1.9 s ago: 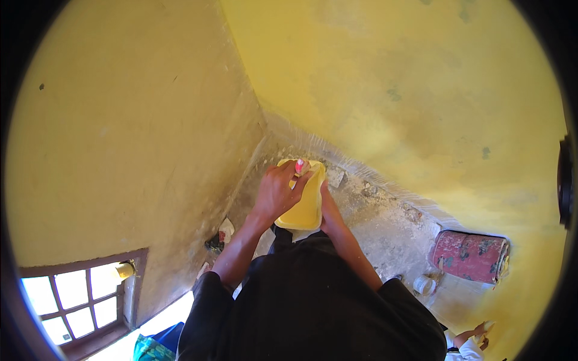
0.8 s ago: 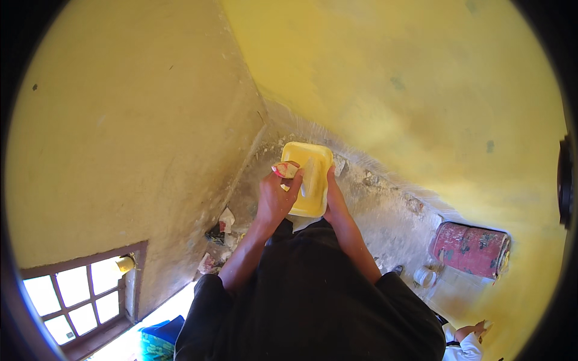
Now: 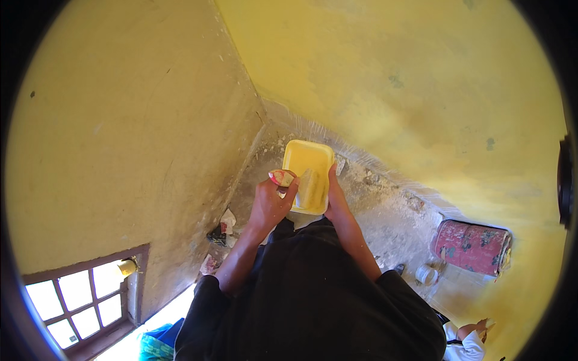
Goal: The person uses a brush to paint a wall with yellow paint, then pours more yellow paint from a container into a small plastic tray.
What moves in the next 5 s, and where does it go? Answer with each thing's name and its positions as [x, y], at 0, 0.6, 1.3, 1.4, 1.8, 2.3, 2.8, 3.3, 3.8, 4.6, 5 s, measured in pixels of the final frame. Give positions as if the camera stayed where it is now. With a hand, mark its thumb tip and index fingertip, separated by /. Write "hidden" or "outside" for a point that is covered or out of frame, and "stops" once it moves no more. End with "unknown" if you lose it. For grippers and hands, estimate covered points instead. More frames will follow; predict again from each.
paintbrush with red-tipped handle: [294, 181] [292, 171] [288, 166] [286, 165] [282, 170] [286, 172] [293, 167] [282, 179] [286, 181] [285, 177] [288, 183]
left hand: [297, 181]/[294, 179] [295, 168]/[292, 168] [288, 163]/[286, 161] [286, 163]/[283, 162] [284, 166]/[280, 165] [291, 171]/[288, 166] [298, 168]/[293, 163] [284, 179]/[281, 176] [282, 178]/[281, 173] [287, 174]/[285, 169] [286, 180]/[284, 177]

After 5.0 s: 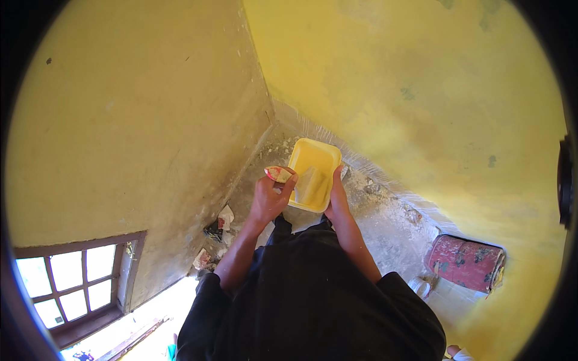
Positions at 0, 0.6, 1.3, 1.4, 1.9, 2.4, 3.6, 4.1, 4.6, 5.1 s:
yellow plastic paint tray: [313, 175] [309, 176] [312, 179] [314, 179] [332, 181] [344, 180] [328, 171] [305, 146] [287, 137] [280, 129]
paintbrush with red-tipped handle: [296, 180] [291, 173] [307, 156] [314, 155] [347, 157] [358, 161] [333, 155] [305, 121] [282, 121] [269, 116]
left hand: [295, 178]/[293, 175] [293, 177]/[289, 170] [310, 161]/[308, 152] [317, 161]/[314, 152] [347, 163]/[350, 156] [357, 167]/[361, 160] [332, 161]/[338, 151] [300, 125]/[309, 120] [279, 124]/[287, 119] [272, 121]/[274, 117]
right hand: [341, 167]/[317, 162] [338, 168]/[314, 163] [339, 167]/[319, 164] [341, 166]/[321, 164] [359, 167]/[339, 165] [372, 167]/[349, 166] [350, 157]/[332, 157] [330, 135]/[313, 133] [312, 124]/[293, 123] [304, 114]/[284, 115]

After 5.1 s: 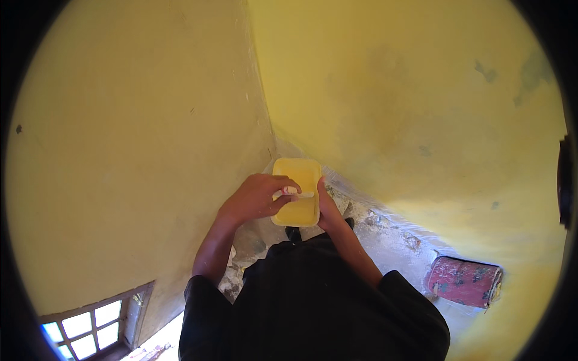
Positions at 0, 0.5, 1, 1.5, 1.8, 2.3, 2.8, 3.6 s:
paintbrush with red-tipped handle: [293, 192] [287, 185] [292, 189] [294, 188] [294, 180] [297, 167] [304, 167] [306, 186]
left hand: [296, 199]/[297, 191] [291, 186]/[289, 177] [296, 187]/[292, 183] [300, 184]/[298, 180] [300, 179]/[298, 170] [299, 174]/[297, 164] [303, 173]/[306, 165] [307, 194]/[309, 184]

